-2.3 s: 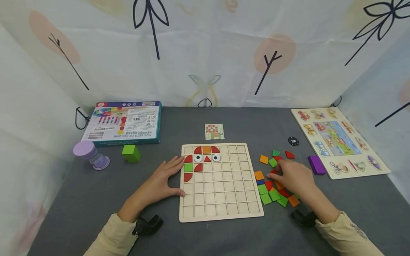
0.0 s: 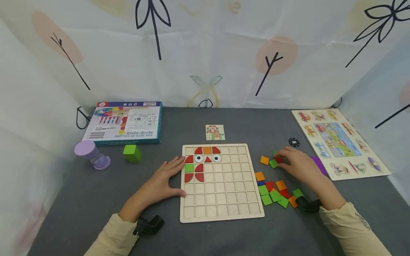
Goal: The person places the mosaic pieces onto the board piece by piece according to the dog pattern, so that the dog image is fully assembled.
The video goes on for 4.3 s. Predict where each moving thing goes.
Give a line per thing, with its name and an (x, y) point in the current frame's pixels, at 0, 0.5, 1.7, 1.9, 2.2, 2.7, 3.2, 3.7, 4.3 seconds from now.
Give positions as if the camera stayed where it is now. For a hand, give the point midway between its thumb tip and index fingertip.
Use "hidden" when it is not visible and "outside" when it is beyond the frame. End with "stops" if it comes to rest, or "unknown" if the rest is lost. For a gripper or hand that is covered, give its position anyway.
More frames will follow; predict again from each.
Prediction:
red quarter-circle tile: (279, 160) (278, 160) (217, 167) stops
right hand: (273, 163) (274, 162) (213, 169) (214, 169) (215, 169) (231, 160) (284, 157) (284, 158) (280, 163)

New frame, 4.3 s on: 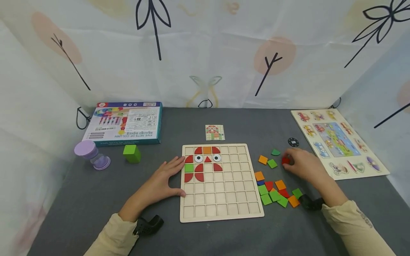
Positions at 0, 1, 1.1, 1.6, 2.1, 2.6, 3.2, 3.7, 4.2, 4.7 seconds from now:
red quarter-circle tile: (286, 161) (218, 176) stops
orange square tile: (263, 160) (263, 160) (263, 160) (263, 160) (262, 159) (254, 157) (210, 176) stops
right hand: (279, 163) (214, 177) (214, 177) (226, 168) (259, 159) (250, 160) (210, 178) (210, 177) (266, 161) (266, 164)

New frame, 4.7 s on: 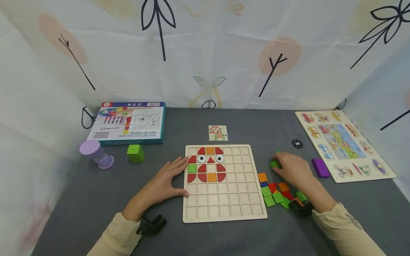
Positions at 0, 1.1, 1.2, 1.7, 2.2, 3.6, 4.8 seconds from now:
green square tile: (274, 164) (212, 188) stops
green square tile: (266, 191) (266, 191) (266, 191) (266, 191) (266, 191) (215, 199) (213, 198)
right hand: (270, 165) (208, 190) (212, 188) (263, 184) (261, 194) (211, 202) (266, 207)

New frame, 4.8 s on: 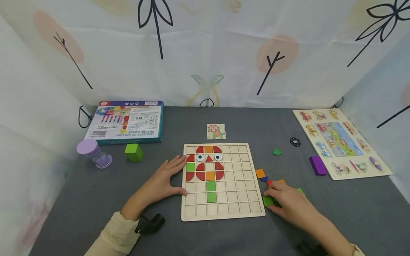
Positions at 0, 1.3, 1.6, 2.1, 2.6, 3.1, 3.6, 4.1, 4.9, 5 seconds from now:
green square tile: (268, 201) (210, 210) stops
orange square tile: (260, 174) (260, 174) (260, 174) (260, 174) (260, 173) (229, 180) (221, 185) stops
orange square tile: (282, 181) (282, 181) (282, 181) (282, 181) (282, 181) (282, 181) (282, 181) (281, 181) (279, 180) (273, 178)
right hand: (264, 205) (204, 213) (221, 204) (264, 181) (255, 176) (223, 183) (214, 187) (247, 178) (273, 182) (267, 181)

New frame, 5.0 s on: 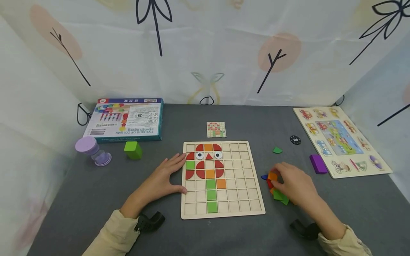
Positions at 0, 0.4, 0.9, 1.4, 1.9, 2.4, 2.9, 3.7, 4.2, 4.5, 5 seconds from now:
orange square tile: (273, 176) (231, 188) (222, 194) stops
orange square tile: (295, 199) (295, 199) (295, 199) (295, 199) (295, 199) (294, 198) (233, 203) (222, 206) stops
right hand: (267, 179) (226, 192) (216, 197) (255, 188) (292, 202) (289, 204) (231, 207) (220, 209) (221, 208) (246, 199) (271, 196)

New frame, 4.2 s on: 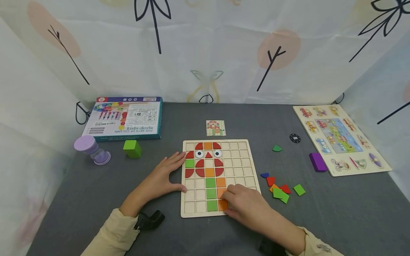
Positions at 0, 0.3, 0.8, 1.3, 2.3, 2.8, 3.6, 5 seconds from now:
orange square tile: (223, 205) (223, 205) (223, 205) (223, 205) (223, 205) (223, 205) (221, 205) (232, 192)
orange square tile: (273, 188) (274, 189) (274, 190) (271, 188) (232, 182) stops
green square tile: (278, 193) (280, 194) (283, 195) (286, 194) (291, 192) stops
right hand: (221, 207) (245, 198) (270, 195) (267, 192) (227, 183) (220, 204) (221, 205) (231, 187)

